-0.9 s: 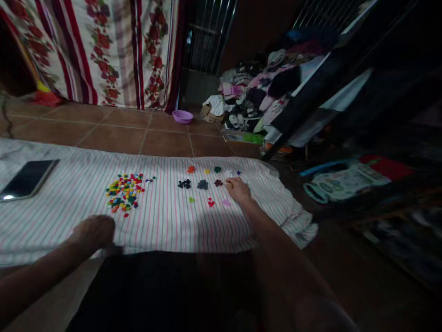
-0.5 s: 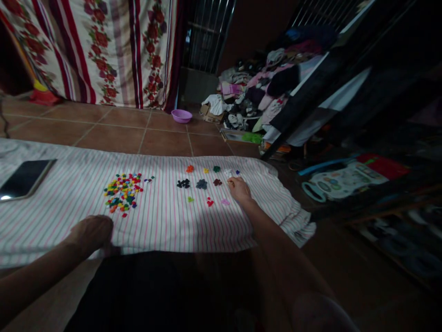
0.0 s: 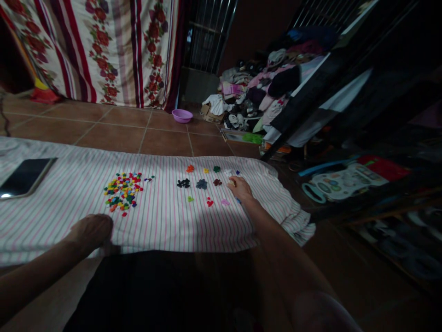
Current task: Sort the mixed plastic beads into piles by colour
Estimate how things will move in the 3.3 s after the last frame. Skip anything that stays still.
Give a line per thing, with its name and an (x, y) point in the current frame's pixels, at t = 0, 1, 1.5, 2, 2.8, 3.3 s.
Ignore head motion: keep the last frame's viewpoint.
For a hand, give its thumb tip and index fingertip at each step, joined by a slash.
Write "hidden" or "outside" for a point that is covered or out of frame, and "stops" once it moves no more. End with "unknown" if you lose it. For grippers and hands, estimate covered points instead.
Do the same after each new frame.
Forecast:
right hand: (228, 185)/(228, 180) (231, 187)/(229, 181) (230, 188)/(230, 182) (232, 180)/(231, 176) (138, 197)/(130, 197) (137, 197)/(132, 196)

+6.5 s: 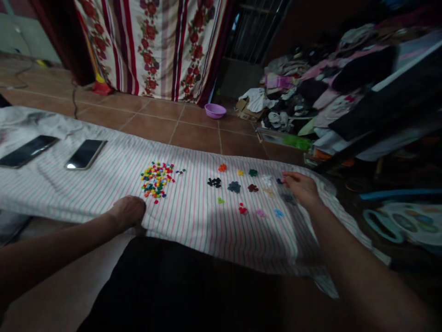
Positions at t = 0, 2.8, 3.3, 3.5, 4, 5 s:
right hand: (285, 178)/(280, 175) (290, 189)/(284, 183) (285, 188)/(282, 183) (285, 187)/(281, 182) (235, 170)/(230, 168) (178, 174)/(179, 171)

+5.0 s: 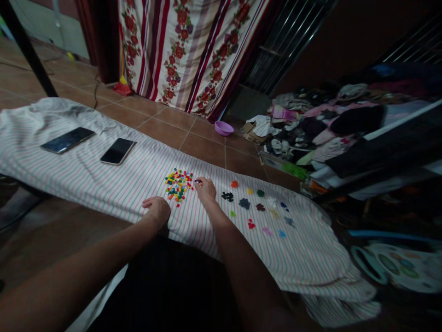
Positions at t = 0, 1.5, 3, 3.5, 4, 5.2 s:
dark purple bead: (196, 182) (236, 192) (287, 210) stops
right hand: (196, 183)/(196, 181) (236, 192)/(231, 194) (290, 215)/(287, 210) (292, 220)/(284, 215) (291, 215)/(283, 209) (193, 192)/(190, 186)

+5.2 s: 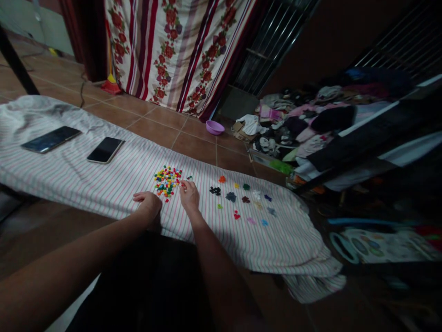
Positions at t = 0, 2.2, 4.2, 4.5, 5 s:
red bead: (182, 184) (232, 210) hidden (236, 217) hidden
right hand: (182, 187)/(179, 182) (232, 214)/(228, 208) unknown

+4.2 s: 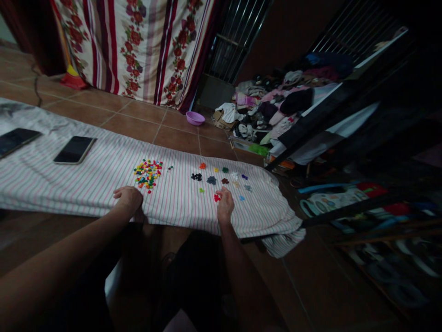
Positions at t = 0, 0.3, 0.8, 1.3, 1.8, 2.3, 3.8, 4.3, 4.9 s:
lime green bead: hidden hidden hidden hidden hidden (148, 185) (200, 184) stops

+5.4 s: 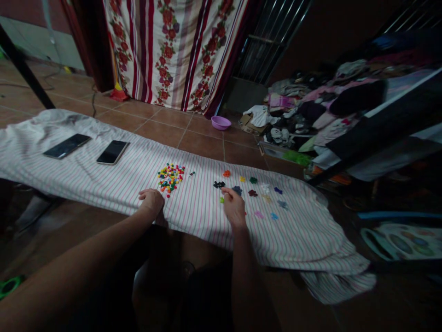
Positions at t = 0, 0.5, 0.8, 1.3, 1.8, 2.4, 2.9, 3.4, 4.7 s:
yellow bead: hidden hidden hidden hidden hidden (167, 181) (177, 180) (193, 181) (243, 175)
right hand: (226, 195)/(219, 189) (186, 186)/(179, 184) (169, 188)/(165, 187) (170, 186)/(165, 185) (169, 185)/(166, 185) (169, 183)/(165, 180) (180, 182)/(173, 179) (194, 184)/(190, 178) (244, 177)/(241, 173)

